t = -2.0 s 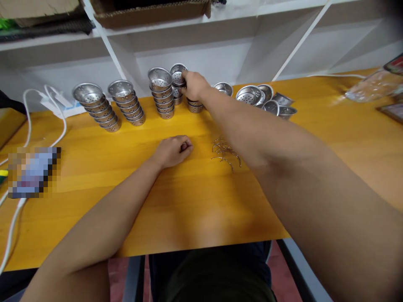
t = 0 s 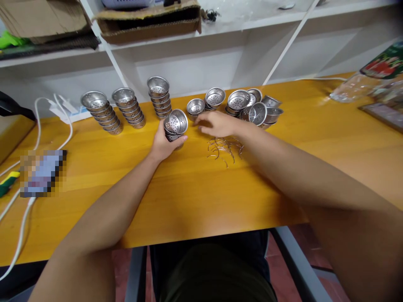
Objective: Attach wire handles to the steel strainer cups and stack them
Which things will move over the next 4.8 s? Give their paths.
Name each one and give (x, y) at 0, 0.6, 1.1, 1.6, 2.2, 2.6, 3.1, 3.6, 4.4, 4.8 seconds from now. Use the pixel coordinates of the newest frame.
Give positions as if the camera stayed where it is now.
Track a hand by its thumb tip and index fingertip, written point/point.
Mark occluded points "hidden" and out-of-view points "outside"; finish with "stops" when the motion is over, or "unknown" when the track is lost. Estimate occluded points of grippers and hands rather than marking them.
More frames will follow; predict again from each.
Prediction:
steel strainer cup: (177, 122) (175, 123) (209, 120) (212, 130) (195, 140) (195, 139) (194, 140) (189, 137) (187, 131) (187, 131)
steel strainer cup: hidden (170, 129) (161, 121) (162, 120) (162, 120) (162, 120) (162, 120) (162, 120) (162, 120) (159, 115)
left hand: (186, 138)/(172, 120) (181, 136)/(168, 113) (173, 129)/(156, 117) (197, 150)/(184, 116) (193, 152)/(198, 130) (200, 153)/(195, 127) (195, 150)/(195, 131) (193, 146)/(188, 129) (179, 129)/(160, 108) (168, 122)/(148, 107)
right hand: (200, 130)/(193, 127) (175, 137)/(168, 110) (201, 131)/(200, 106) (204, 146)/(208, 121) (197, 150)/(198, 146) (198, 135)/(196, 131) (194, 135)/(198, 134) (213, 127)/(210, 127) (216, 133)/(211, 134) (214, 133)/(211, 133)

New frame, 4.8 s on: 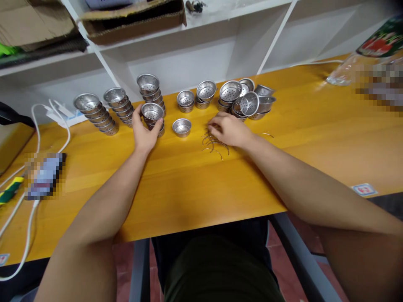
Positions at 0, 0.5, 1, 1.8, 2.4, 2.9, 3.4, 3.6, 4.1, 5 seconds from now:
steel strainer cup: (152, 113) (192, 133) (191, 136) (190, 133) (181, 122) (184, 124) stops
left hand: (162, 120)/(142, 106) (196, 146)/(189, 121) (197, 148)/(191, 123) (195, 143)/(188, 122) (186, 135)/(173, 114) (189, 136)/(179, 120) (191, 139)/(180, 120) (191, 139)/(181, 119) (189, 138)/(182, 117) (185, 136)/(183, 121)
right hand: (209, 127)/(206, 128) (191, 137)/(191, 127) (195, 133)/(190, 126) (193, 126)/(193, 125) (210, 123)/(207, 123) (195, 133)/(190, 123) (192, 135)/(189, 123) (191, 135)/(188, 125) (190, 134)/(188, 122) (189, 133)/(190, 124)

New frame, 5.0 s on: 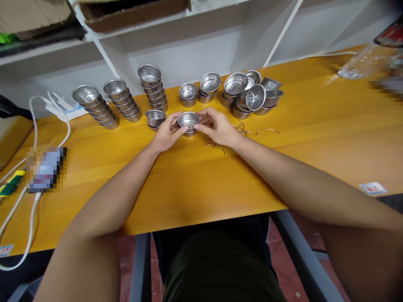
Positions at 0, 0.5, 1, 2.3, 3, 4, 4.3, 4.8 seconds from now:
steel strainer cup: (156, 118) (156, 118) (155, 117) (192, 125) (191, 124) (184, 117) (183, 118) (184, 121)
left hand: (187, 130)/(184, 115) (184, 126)/(178, 108) (165, 122)/(148, 108) (199, 143)/(191, 109) (196, 143)/(187, 111) (188, 128)/(178, 108) (187, 130)/(178, 111) (187, 135)/(182, 108)
right hand: (191, 128)/(192, 119) (191, 125)/(195, 117) (191, 139)/(188, 137) (193, 119)/(190, 116) (199, 117)/(192, 110) (191, 132)/(188, 109) (192, 132)/(187, 109) (192, 133)/(186, 122)

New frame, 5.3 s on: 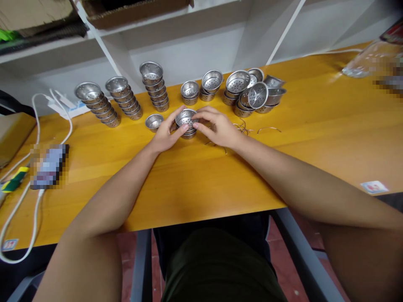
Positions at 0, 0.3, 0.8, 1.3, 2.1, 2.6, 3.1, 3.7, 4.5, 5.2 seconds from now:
steel strainer cup: (186, 119) (185, 120) (182, 109) (182, 109) (182, 109) (182, 109) (182, 109) (182, 109) (182, 109) hidden
steel strainer cup: (154, 122) (154, 122) (156, 122) (157, 108) (195, 130) (195, 130) (196, 130) (192, 128) (167, 109) (180, 113)
left hand: (186, 130)/(187, 107) (187, 130)/(187, 107) (167, 123)/(149, 103) (170, 119)/(149, 97) (198, 143)/(194, 117) (201, 149)/(195, 118) (202, 148)/(195, 120) (198, 144)/(190, 118) (164, 116)/(163, 105) (182, 126)/(177, 108)
right hand: (192, 127)/(188, 122) (191, 127)/(188, 123) (194, 126)/(201, 129) (193, 132)/(193, 133) (195, 132)/(196, 118) (195, 127)/(195, 125) (193, 127)/(196, 126) (195, 121)/(201, 117) (197, 130)/(190, 113) (194, 133)/(183, 114)

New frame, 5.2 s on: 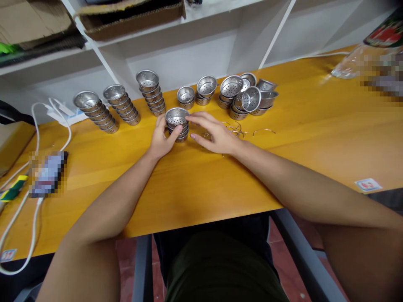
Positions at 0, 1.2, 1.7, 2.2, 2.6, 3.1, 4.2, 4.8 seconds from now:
steel strainer cup: (177, 118) (178, 118) (171, 110) (165, 109) stops
steel strainer cup: (251, 99) (251, 99) (248, 99) (246, 100) (246, 97) (246, 90) (192, 134) (196, 136)
steel strainer cup: hidden hidden hidden (240, 101) (240, 98) (239, 90) (183, 136) (187, 139)
left hand: (180, 130)/(174, 113) (178, 130)/(175, 110) (177, 129)/(155, 103) (174, 123)/(153, 104) (175, 126)/(153, 105) (191, 143)/(182, 111) (201, 153)/(192, 125) (203, 149)/(195, 127)
right hand: (191, 137)/(180, 119) (189, 138)/(177, 120) (212, 110)/(214, 84) (227, 104)/(248, 82) (230, 104)/(245, 88) (228, 102)/(242, 71) (196, 151)/(185, 116) (197, 133)/(193, 124)

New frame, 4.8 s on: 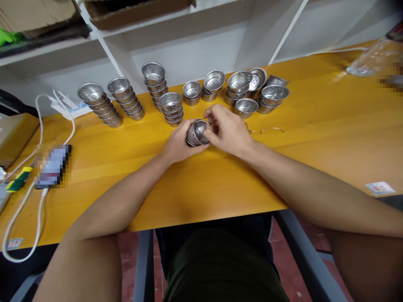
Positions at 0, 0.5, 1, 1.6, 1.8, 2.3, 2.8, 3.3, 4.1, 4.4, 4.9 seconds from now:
steel strainer cup: (170, 103) (170, 103) (170, 103) (170, 103) (170, 103) (170, 103) (182, 105) (201, 117) (201, 119) (201, 119) (201, 115)
steel strainer cup: (201, 132) (199, 132) (198, 131) (194, 130) (195, 134) (203, 118) (216, 100) (208, 101) (203, 109) (202, 109) (201, 105)
steel strainer cup: (191, 135) (190, 136) (189, 135) (186, 135) (186, 138) (181, 128) (168, 126) (184, 133) (187, 135) (189, 137) (182, 126)
left hand: (208, 146)/(200, 123) (210, 148)/(201, 127) (208, 148)/(200, 127) (203, 142)/(197, 130) (203, 148)/(197, 129) (194, 138)/(182, 115) (175, 124)/(168, 103) (195, 140)/(189, 118) (200, 148)/(192, 105) (201, 153)/(190, 105) (194, 145)/(178, 108)
right hand: (203, 129)/(199, 120) (197, 125)/(196, 126) (207, 116)/(201, 113) (205, 139)/(197, 118) (200, 146)/(191, 125) (204, 126)/(211, 124) (214, 112)/(219, 108) (207, 117)/(207, 94) (201, 121)/(199, 97) (200, 122)/(198, 97) (200, 127)/(207, 118)

